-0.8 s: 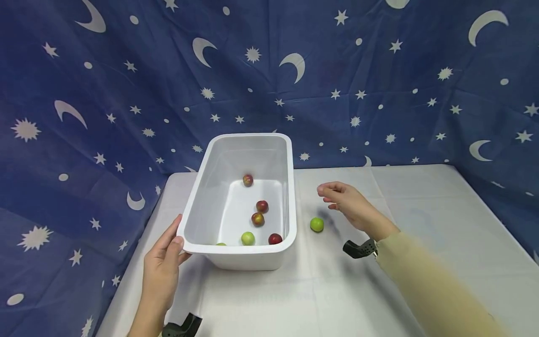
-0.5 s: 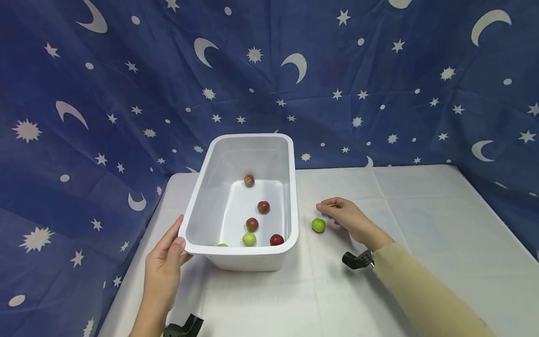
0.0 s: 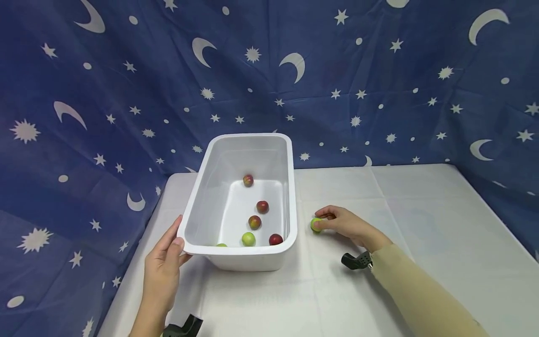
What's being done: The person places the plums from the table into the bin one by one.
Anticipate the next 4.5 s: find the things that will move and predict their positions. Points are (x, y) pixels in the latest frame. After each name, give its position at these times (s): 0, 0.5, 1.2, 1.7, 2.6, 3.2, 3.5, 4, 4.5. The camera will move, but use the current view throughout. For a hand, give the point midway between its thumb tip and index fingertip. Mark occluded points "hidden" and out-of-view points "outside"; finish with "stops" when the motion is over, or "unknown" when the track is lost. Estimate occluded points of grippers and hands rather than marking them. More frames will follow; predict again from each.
green plum: (317, 225) (316, 225) (317, 227) (323, 213) (330, 183) (328, 173) (327, 164) (311, 153) (276, 147)
right hand: (314, 220) (314, 222) (316, 225) (320, 212) (325, 184) (323, 174) (322, 163) (306, 152) (271, 147)

